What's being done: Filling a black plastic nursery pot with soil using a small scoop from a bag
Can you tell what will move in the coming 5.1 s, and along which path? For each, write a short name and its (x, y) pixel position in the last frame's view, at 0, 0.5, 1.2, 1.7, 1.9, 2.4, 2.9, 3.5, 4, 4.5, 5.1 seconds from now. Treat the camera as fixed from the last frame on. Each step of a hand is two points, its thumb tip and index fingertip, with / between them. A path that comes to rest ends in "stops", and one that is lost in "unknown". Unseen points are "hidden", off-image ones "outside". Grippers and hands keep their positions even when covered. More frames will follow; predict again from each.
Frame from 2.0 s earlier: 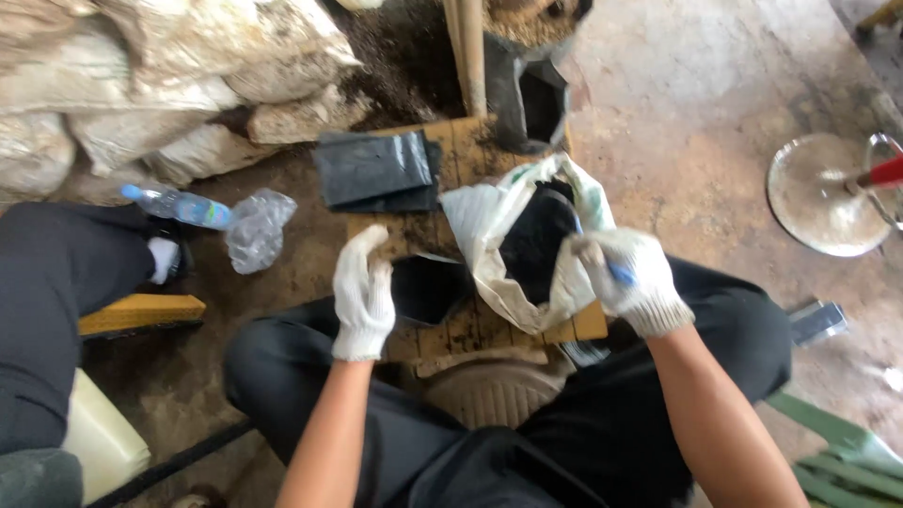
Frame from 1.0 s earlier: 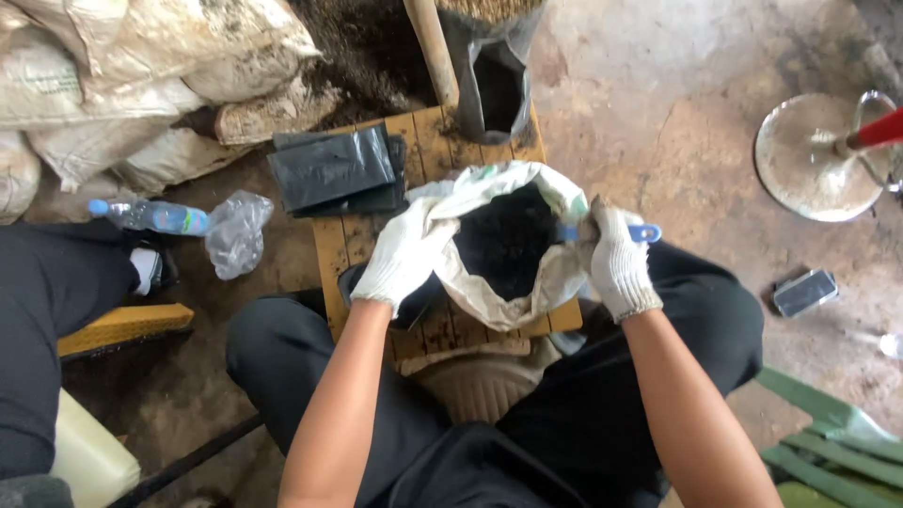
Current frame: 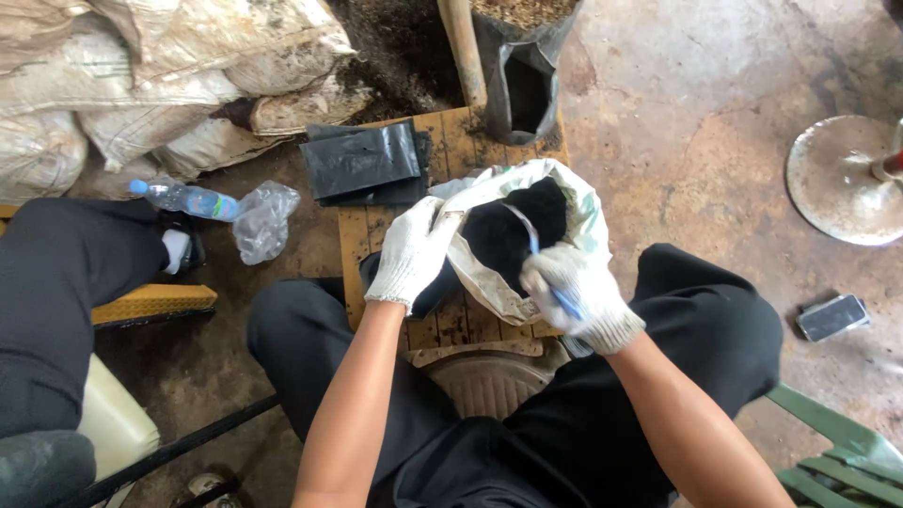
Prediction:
small blue plastic scoop: (538, 257) (548, 229) (595, 226) (588, 239) (580, 244) (554, 248) (576, 244) (581, 261) (572, 237) (563, 226) (442, 270)
left hand: (461, 208)/(458, 211) (451, 216)/(446, 204) (426, 250)/(421, 238) (488, 280)/(456, 235) (492, 285)/(459, 233) (484, 288)/(455, 239) (473, 300)/(443, 258) (419, 292)/(390, 261) (361, 255)/(353, 244) (356, 260)/(355, 244) (361, 273)/(355, 256)
right hand: (537, 273)/(528, 282) (545, 245)/(532, 257) (631, 208)/(599, 247) (608, 210)/(588, 255) (588, 219)/(576, 249) (558, 211)/(552, 255) (602, 201)/(589, 246) (586, 246)/(571, 272) (597, 202)/(574, 240) (616, 180)/(576, 216) (478, 225)/(469, 255)

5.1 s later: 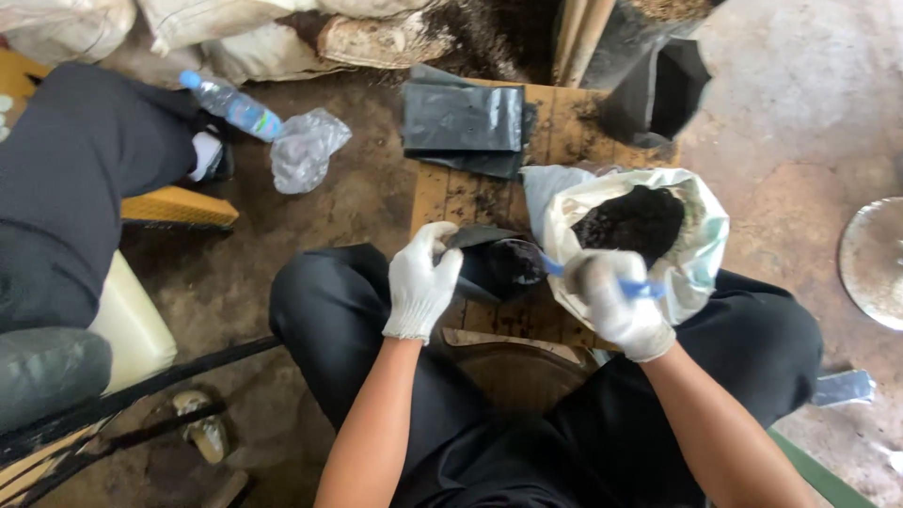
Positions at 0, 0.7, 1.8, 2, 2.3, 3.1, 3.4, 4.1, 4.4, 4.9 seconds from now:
small blue plastic scoop: (567, 272) (534, 264) (538, 262) (544, 249) (536, 259) (543, 251) (530, 258) (532, 266) (545, 259) (714, 251)
left hand: (457, 247)/(453, 227) (419, 214)/(426, 203) (435, 228)/(458, 209) (433, 229)/(459, 214) (435, 232)/(459, 216) (435, 232)/(459, 219) (434, 232)/(459, 220) (408, 223)/(430, 205) (425, 214)/(459, 202) (432, 215)/(464, 208)
right hand: (633, 237)/(599, 264) (542, 269)/(530, 277) (539, 256)/(529, 266) (544, 248)/(534, 263) (529, 250)/(518, 263) (535, 240)/(525, 249) (518, 252)/(511, 263) (524, 256)/(515, 277) (535, 256)/(528, 270) (710, 232)/(689, 247)

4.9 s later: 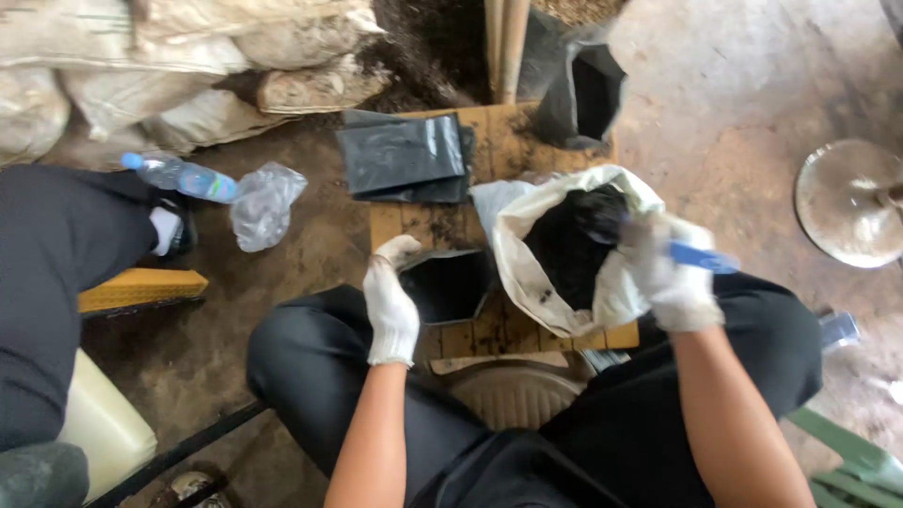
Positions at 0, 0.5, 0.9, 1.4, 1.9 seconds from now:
small blue plastic scoop: (649, 243) (659, 253) (635, 238) (640, 243) (499, 284)
left hand: (380, 257)/(411, 244) (383, 252)/(413, 239) (369, 256)/(398, 240) (366, 261)/(389, 239) (367, 261)/(399, 244)
right hand: (641, 225)/(626, 242) (652, 220)/(633, 251) (635, 210)/(614, 244) (667, 198)/(641, 243) (505, 277)/(507, 294)

